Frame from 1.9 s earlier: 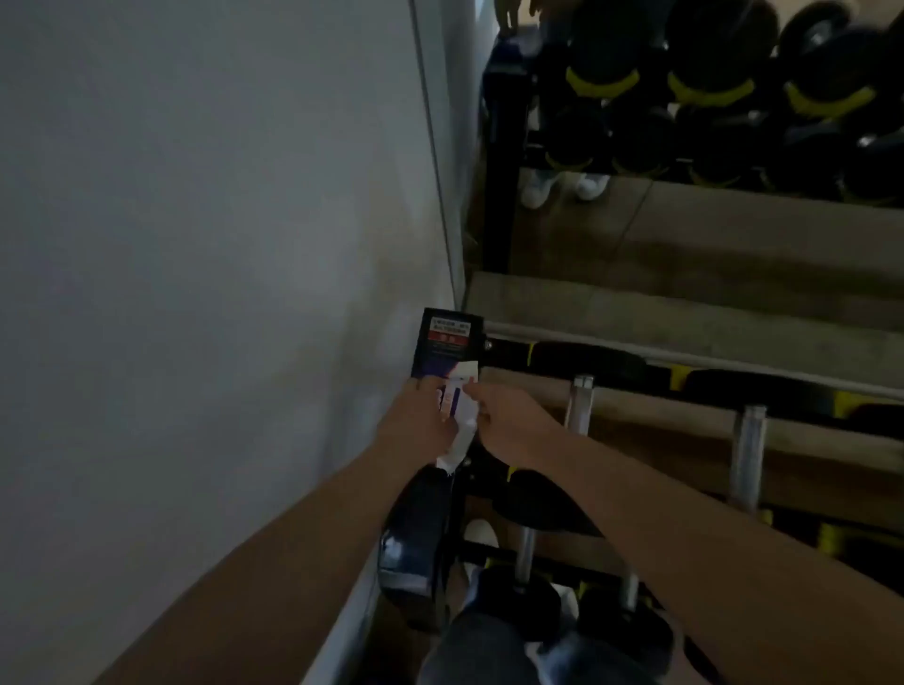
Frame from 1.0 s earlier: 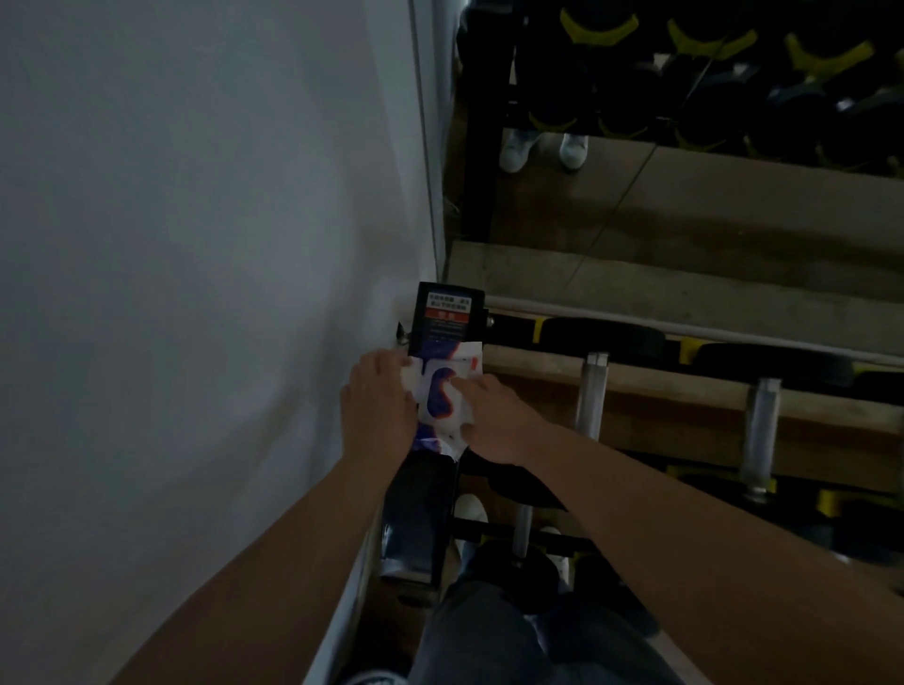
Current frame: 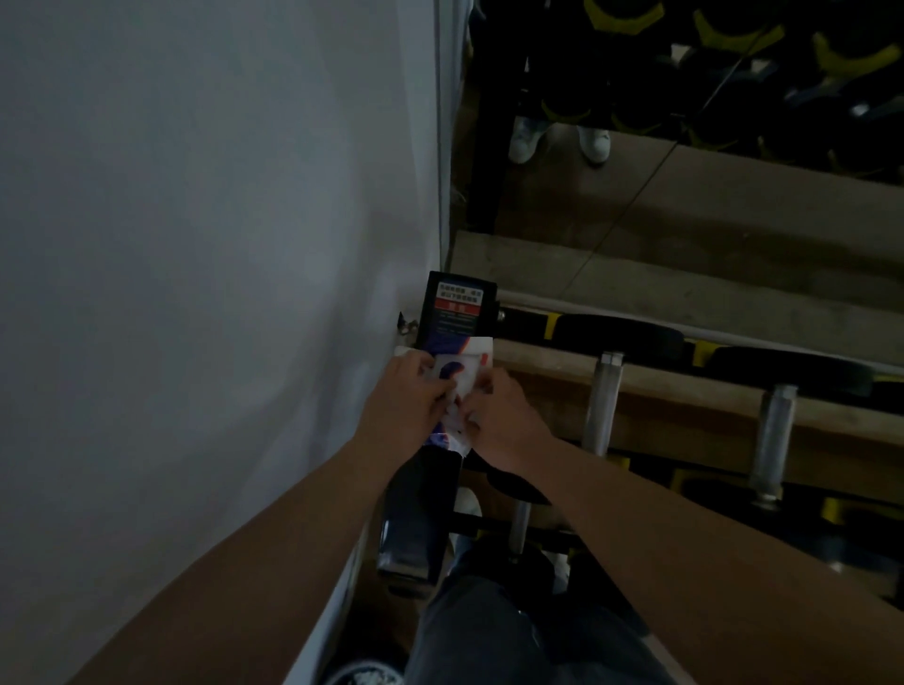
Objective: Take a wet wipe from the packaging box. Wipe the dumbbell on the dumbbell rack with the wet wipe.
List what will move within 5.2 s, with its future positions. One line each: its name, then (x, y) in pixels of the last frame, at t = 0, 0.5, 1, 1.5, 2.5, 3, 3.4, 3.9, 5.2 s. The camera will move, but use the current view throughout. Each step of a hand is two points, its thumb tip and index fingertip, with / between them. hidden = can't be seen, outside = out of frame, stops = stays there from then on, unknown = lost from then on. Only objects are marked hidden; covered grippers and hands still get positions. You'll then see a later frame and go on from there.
purple and white wet wipe pack: (452, 393) (453, 391) (452, 392) (451, 391) (452, 390) (450, 389) (446, 390) (433, 383) (445, 383)
white wet wipe: hidden hidden (453, 378) (451, 378) (407, 361) (405, 363) (419, 420) (429, 413) (557, 413)
left hand: (442, 402)/(442, 389) (447, 391)/(442, 388) (451, 387)/(451, 379) (446, 383)/(446, 384) (386, 319)/(394, 323) (399, 374)/(378, 350) (427, 383)/(436, 380) (431, 399)/(440, 379) (561, 419)/(554, 372)
right hand: (466, 417)/(458, 410) (471, 434)/(454, 408) (473, 441)/(454, 408) (473, 437)/(455, 410) (465, 441)/(459, 409) (445, 414)/(445, 400) (456, 415)/(452, 377) (472, 446)/(454, 384) (594, 416)/(582, 384)

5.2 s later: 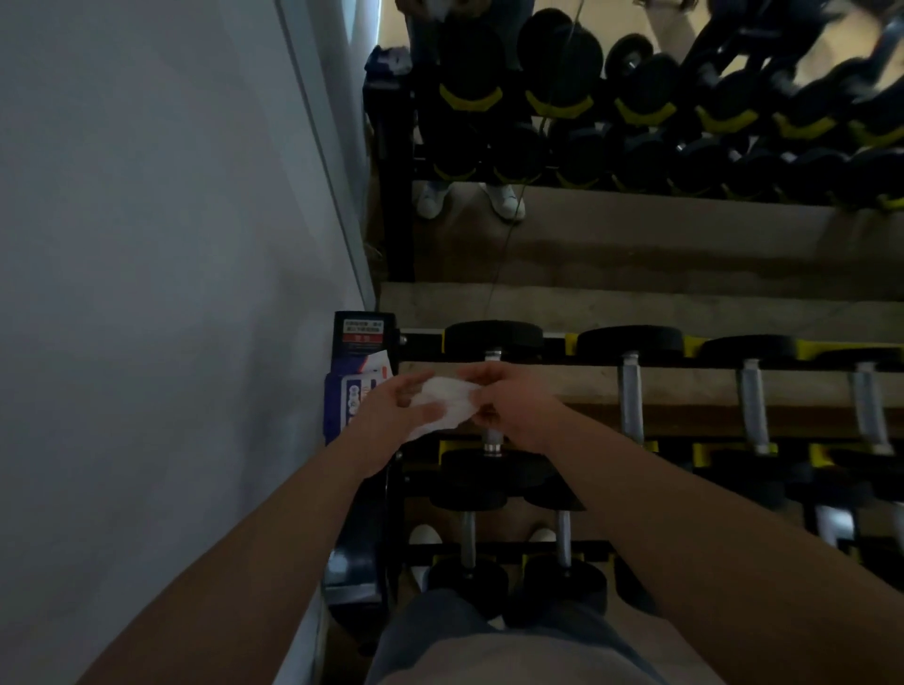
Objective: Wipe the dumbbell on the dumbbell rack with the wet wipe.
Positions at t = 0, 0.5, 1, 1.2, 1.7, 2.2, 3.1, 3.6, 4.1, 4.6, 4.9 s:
white wet wipe: (444, 404) (501, 403) (521, 400) (523, 397) (501, 380) (536, 369) (507, 413) (507, 419) (504, 435) (492, 426) (497, 398)
left hand: (446, 408)/(437, 372) (486, 405)/(483, 370) (508, 382)/(501, 366) (508, 388)/(498, 365) (447, 389)/(457, 383) (458, 386)/(462, 392) (464, 424)/(470, 409) (486, 412)/(490, 402) (486, 411)/(484, 405) (462, 421)/(474, 403) (465, 413)/(481, 399)
right hand: (473, 400)/(459, 376) (509, 389)/(498, 372) (506, 391)/(510, 386) (514, 382)/(511, 388) (547, 363)/(539, 360) (546, 368)/(541, 363) (508, 411)/(503, 411) (509, 409)/(508, 419) (508, 436)/(505, 437) (497, 426)/(483, 424) (502, 385)/(498, 384)

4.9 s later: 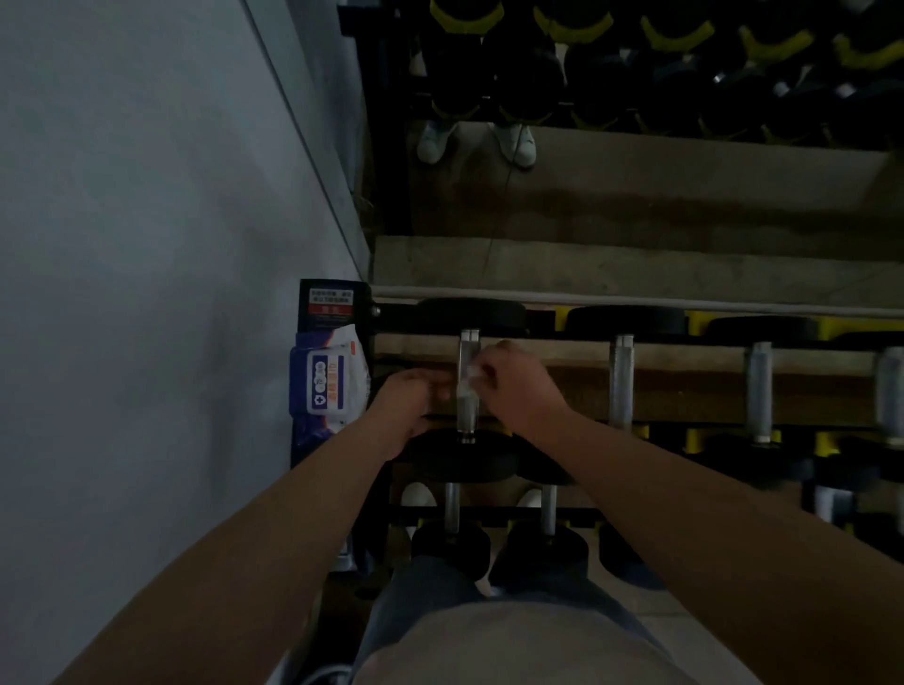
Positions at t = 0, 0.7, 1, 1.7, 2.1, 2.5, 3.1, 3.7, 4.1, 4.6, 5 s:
white wet wipe: (470, 381) (483, 362) (484, 421) (470, 408) (465, 354) (473, 421) (449, 418) (449, 412) (452, 376) (452, 354) (450, 410)
left hand: (436, 396)/(454, 381) (444, 400)/(456, 392) (446, 398)/(458, 391) (460, 398)/(460, 395) (459, 347)/(457, 346) (474, 419)/(465, 419) (450, 415)/(440, 433) (444, 421)/(449, 426) (458, 386)/(474, 380) (445, 360)/(463, 351) (453, 406)/(451, 414)
right hand: (476, 368)/(473, 366) (489, 367)/(481, 358) (489, 434)/(482, 433) (470, 403)/(474, 396) (488, 370)/(478, 360) (492, 394)/(481, 391) (497, 394)/(487, 394) (511, 394)/(505, 389) (510, 393)/(506, 395) (516, 401)/(506, 401) (492, 394)/(484, 397)

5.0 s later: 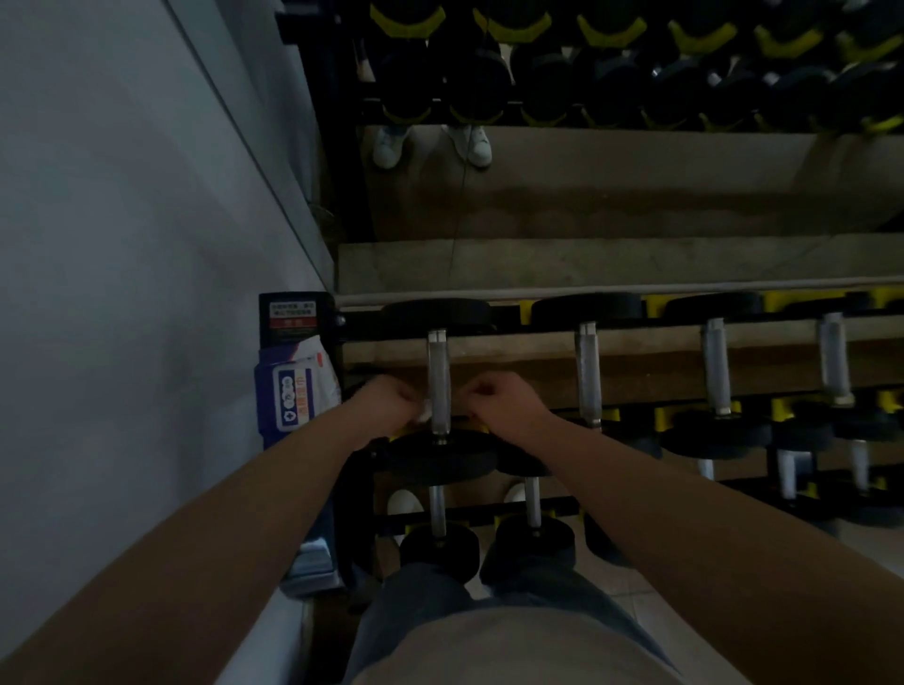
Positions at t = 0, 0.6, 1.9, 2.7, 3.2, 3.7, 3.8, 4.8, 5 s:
white wet wipe: (424, 412) (449, 350) (461, 372) (439, 423) (429, 401) (517, 392) (546, 388) (597, 406) (602, 351)
left hand: (427, 409)/(425, 416) (440, 353)/(443, 352) (434, 373)/(427, 393) (422, 388)/(426, 392) (424, 394)/(427, 396) (516, 385)/(519, 378) (547, 379)/(546, 371) (600, 388)/(582, 381) (596, 385)/(578, 381)
right hand: (464, 392)/(456, 396) (453, 352)/(452, 344) (457, 370)/(446, 361) (433, 423)/(442, 419) (439, 410)/(434, 415) (515, 386)/(519, 376) (551, 382)/(551, 365) (614, 408)/(596, 402) (602, 352)/(601, 340)

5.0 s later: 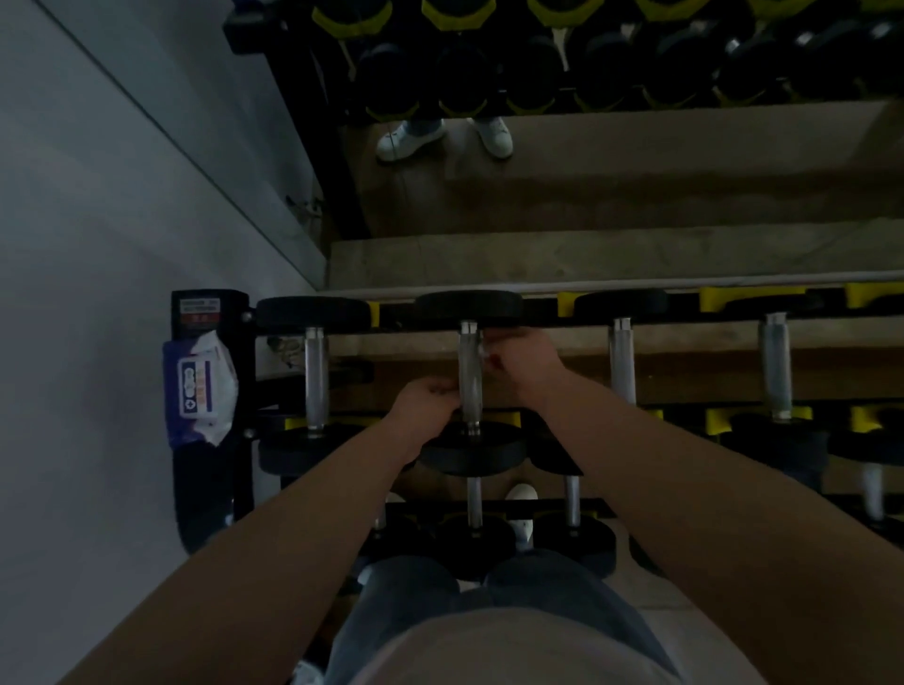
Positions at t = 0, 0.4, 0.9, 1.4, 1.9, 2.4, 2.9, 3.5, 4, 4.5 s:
white wet wipe: (484, 352) (485, 413) (486, 404) (487, 409) (478, 381) (469, 357) (466, 354) (469, 398) (473, 419) (459, 372)
left hand: (467, 387)/(460, 382) (470, 386)/(463, 378) (479, 394)/(472, 383) (470, 393)/(465, 387) (471, 392)/(468, 386) (451, 393)/(459, 389) (449, 393)/(460, 389) (452, 390)/(457, 382) (449, 393)/(462, 385) (463, 359)/(457, 352)
right hand: (486, 353)/(484, 340) (492, 422)/(484, 419) (491, 418)/(480, 417) (490, 410)/(483, 414) (478, 389)/(481, 386) (470, 348)/(469, 348) (469, 343)/(467, 343) (473, 391)/(470, 392) (485, 415)/(474, 418) (469, 363)/(463, 357)

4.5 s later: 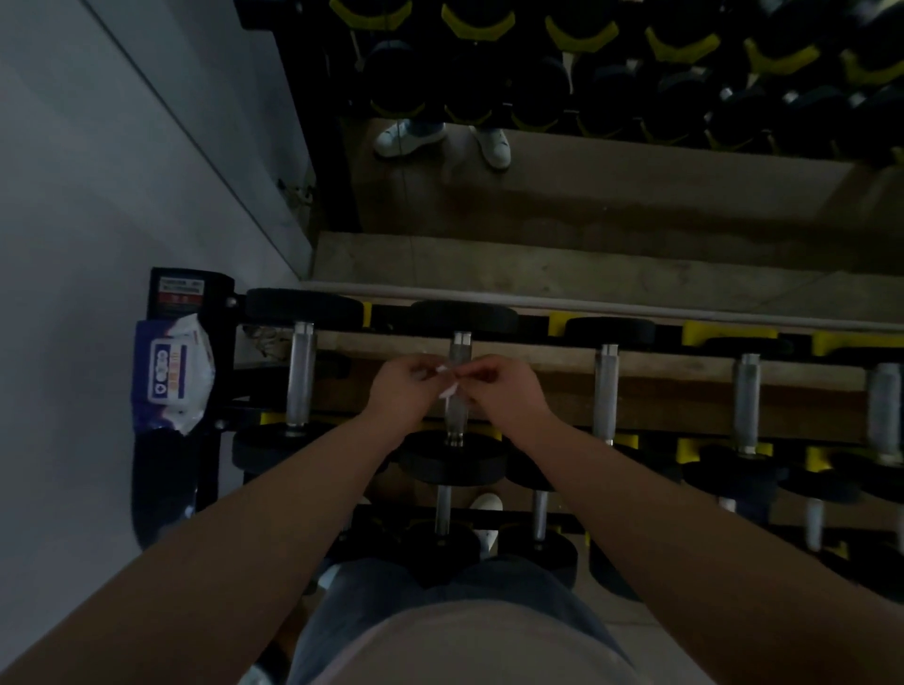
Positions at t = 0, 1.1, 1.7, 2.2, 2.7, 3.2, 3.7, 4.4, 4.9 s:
white wet wipe: (449, 383) (444, 384) (442, 393) (443, 382) (444, 370) (444, 358) (439, 426) (515, 435) (627, 442)
left hand: (456, 370)/(449, 362) (447, 391)/(449, 402) (439, 392)/(447, 393) (443, 417)/(449, 418) (448, 402)/(454, 406) (442, 352)/(454, 346) (437, 427)/(443, 433) (526, 445)/(526, 429) (620, 446)/(636, 446)
right hand: (460, 375)/(455, 368) (498, 389)/(487, 388) (501, 395)/(499, 391) (506, 407)/(502, 406) (508, 406)/(502, 407) (510, 409)/(503, 409) (503, 409)/(495, 410) (512, 426)/(523, 411) (627, 435)/(624, 422)

